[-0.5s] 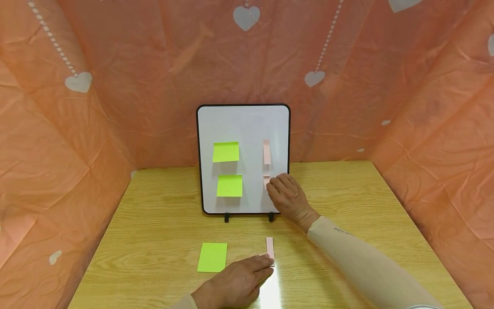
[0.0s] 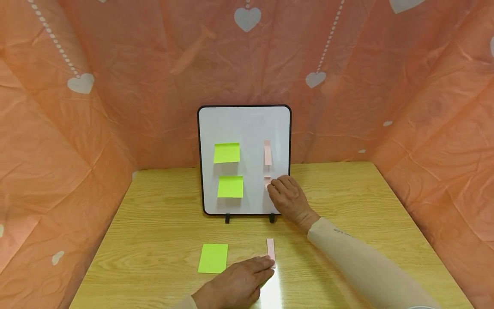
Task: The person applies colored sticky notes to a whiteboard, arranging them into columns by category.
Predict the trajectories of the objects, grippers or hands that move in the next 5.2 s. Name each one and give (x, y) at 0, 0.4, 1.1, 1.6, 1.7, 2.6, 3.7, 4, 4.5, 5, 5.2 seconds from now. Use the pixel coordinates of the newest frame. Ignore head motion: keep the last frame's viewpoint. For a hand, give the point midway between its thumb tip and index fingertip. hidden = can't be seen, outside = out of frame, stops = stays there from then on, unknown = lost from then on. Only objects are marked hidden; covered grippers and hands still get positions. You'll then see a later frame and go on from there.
left hand: (265, 278) (266, 279) (265, 279) (270, 276) (270, 276) (260, 199) (263, 192) stops
right hand: (269, 188) (268, 188) (264, 195) (266, 201) (266, 202) (269, 206) stops

